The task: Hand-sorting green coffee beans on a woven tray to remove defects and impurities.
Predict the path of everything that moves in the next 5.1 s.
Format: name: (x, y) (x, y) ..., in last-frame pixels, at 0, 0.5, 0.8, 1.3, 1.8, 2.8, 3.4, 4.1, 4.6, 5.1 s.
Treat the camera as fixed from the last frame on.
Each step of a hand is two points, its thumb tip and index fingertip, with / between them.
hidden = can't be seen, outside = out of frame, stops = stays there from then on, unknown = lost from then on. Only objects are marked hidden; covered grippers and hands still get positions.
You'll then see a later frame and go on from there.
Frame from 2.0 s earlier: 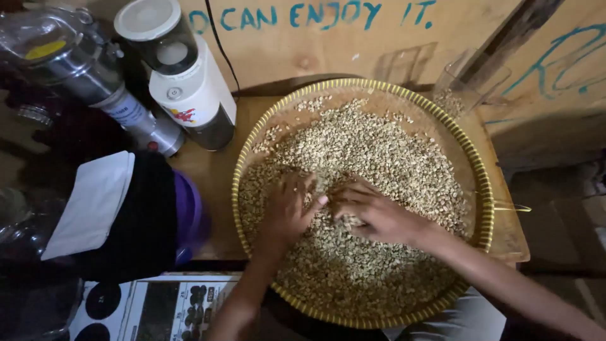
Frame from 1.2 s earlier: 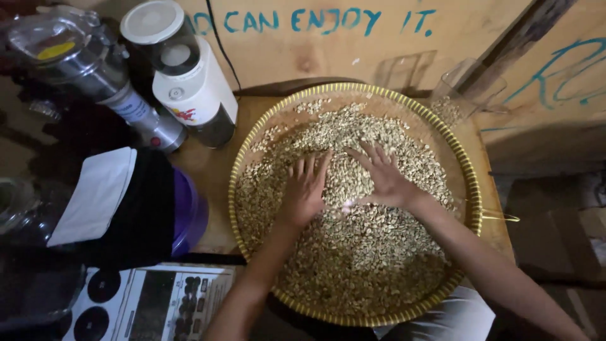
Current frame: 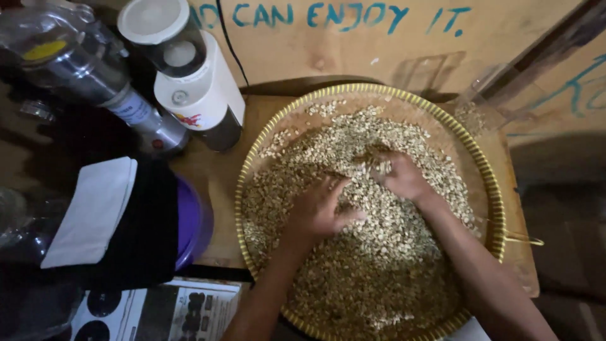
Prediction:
pile of green coffee beans: (360, 218) (363, 214) (366, 214) (367, 221) (365, 218) (375, 226) (376, 226) (374, 236) (380, 243) (376, 238)
left hand: (365, 217)/(349, 181) (336, 206)/(348, 190) (335, 208)/(346, 189) (336, 206)/(341, 191) (356, 204)/(341, 193) (337, 209)/(351, 185) (350, 197)/(359, 191) (336, 197)/(328, 183) (330, 200)/(303, 172) (330, 161)/(314, 143)
right hand: (371, 173)/(370, 159) (362, 171)/(369, 159) (367, 165)/(376, 160) (366, 205)/(363, 180) (363, 202)/(365, 191) (375, 214)/(365, 197) (381, 207)/(375, 194) (389, 168)/(387, 147) (339, 153)/(333, 147) (376, 215)/(367, 209)

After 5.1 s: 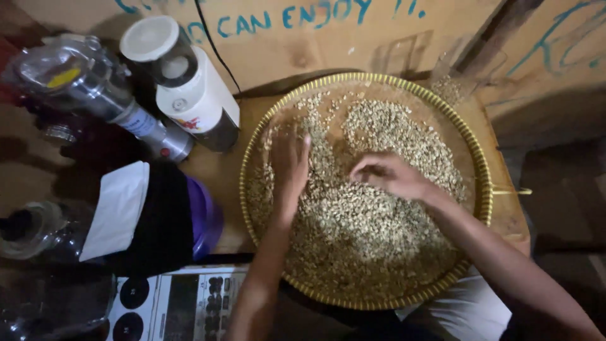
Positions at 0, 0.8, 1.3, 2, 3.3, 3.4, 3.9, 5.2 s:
left hand: (310, 136)/(296, 125) (388, 197)/(378, 176) (355, 162)/(346, 142) (327, 194)/(341, 162) (325, 174)/(304, 155) (344, 193)/(316, 158) (327, 183)/(324, 154) (324, 190)/(320, 169)
right hand: (354, 177)/(346, 174) (394, 169)/(382, 158) (355, 217)/(358, 165) (385, 176)/(358, 155) (373, 205)/(358, 176) (378, 200)/(355, 173) (365, 211)/(353, 170) (345, 162)/(350, 158)

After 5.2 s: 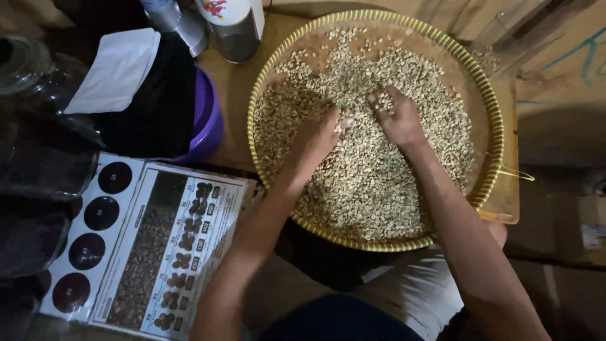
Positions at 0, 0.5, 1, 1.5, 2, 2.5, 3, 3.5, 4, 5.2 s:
pile of green coffee beans: (364, 142) (357, 144) (355, 142) (354, 137) (353, 136) (355, 134) (355, 132) (353, 134) (355, 128) (357, 126)
left hand: (334, 131)/(336, 109) (336, 111)/(326, 114) (357, 136)/(333, 112) (329, 120)/(338, 101) (329, 111)/(343, 93) (341, 104)/(336, 105) (343, 91)/(335, 85) (352, 134)/(341, 111) (338, 107)/(344, 87) (336, 99)/(345, 89)
right hand: (369, 101)/(373, 100) (373, 93)/(374, 98) (362, 105)/(361, 89) (368, 114)/(353, 89) (366, 109)/(354, 85) (368, 94)/(376, 106) (337, 123)/(338, 104) (372, 98)/(374, 97) (364, 109)/(362, 95) (361, 116)/(355, 105)

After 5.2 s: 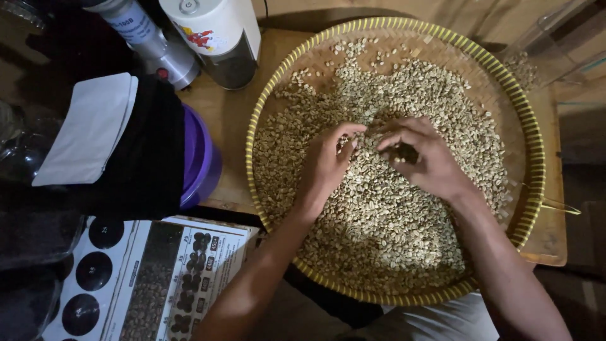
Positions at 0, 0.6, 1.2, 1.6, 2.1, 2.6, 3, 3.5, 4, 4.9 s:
pile of green coffee beans: (381, 172) (380, 172) (381, 172) (381, 171) (380, 173) (382, 172) (383, 169) (386, 168) (387, 167) (391, 165)
left hand: (353, 139)/(363, 126) (358, 143)/(364, 133) (359, 143)/(364, 135) (360, 142)/(365, 135) (361, 140)/(370, 129) (362, 144)/(368, 133) (362, 150)/(370, 147) (373, 160)/(378, 150) (371, 162)/(380, 158) (366, 145)/(373, 133)
right hand: (385, 160)/(378, 148) (373, 168)/(367, 162) (374, 171)/(366, 166) (385, 157)/(380, 160) (378, 181)/(374, 168) (378, 180)/(372, 171) (417, 125)/(409, 135) (415, 129)/(416, 133) (427, 120)/(421, 128) (404, 137)/(413, 133)

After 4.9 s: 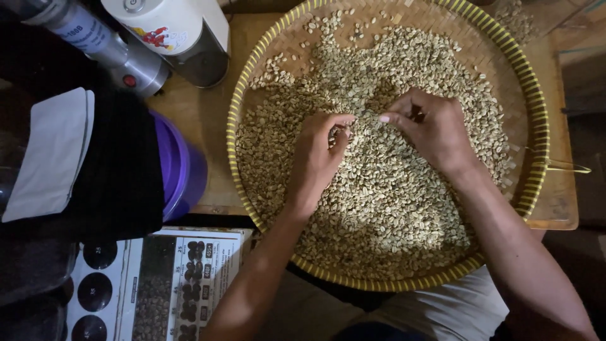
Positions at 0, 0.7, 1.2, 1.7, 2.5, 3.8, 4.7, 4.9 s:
left hand: (344, 132)/(351, 119) (346, 130)/(355, 123) (337, 118)/(348, 113) (328, 110)/(333, 105) (329, 116)/(342, 102) (320, 117)/(336, 106) (330, 120)/(340, 109) (331, 123)/(343, 112)
right hand: (383, 119)/(392, 113) (405, 101)/(393, 89) (384, 214)/(358, 222) (371, 130)/(357, 120) (361, 78)/(350, 78) (370, 123)/(357, 131) (379, 151)/(369, 158) (380, 111)/(369, 118)

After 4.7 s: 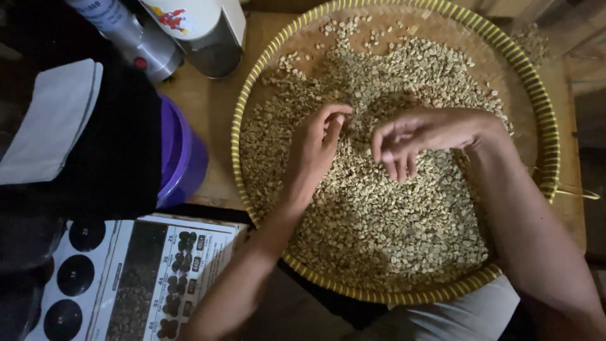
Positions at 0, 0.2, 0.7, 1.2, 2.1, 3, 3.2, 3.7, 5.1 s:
left hand: (338, 119)/(349, 110) (339, 123)/(352, 113) (340, 158)/(343, 140) (321, 138)/(333, 124) (325, 138)/(331, 130) (331, 141)/(330, 138) (325, 132)/(324, 127) (324, 127)/(327, 123) (319, 126)/(329, 116)
right hand: (385, 154)/(374, 162) (389, 116)/(377, 122) (370, 123)/(355, 124) (365, 141)/(352, 133) (354, 153)/(344, 139) (363, 151)/(352, 135) (355, 157)/(342, 143) (361, 137)/(349, 135) (357, 141)/(356, 137)

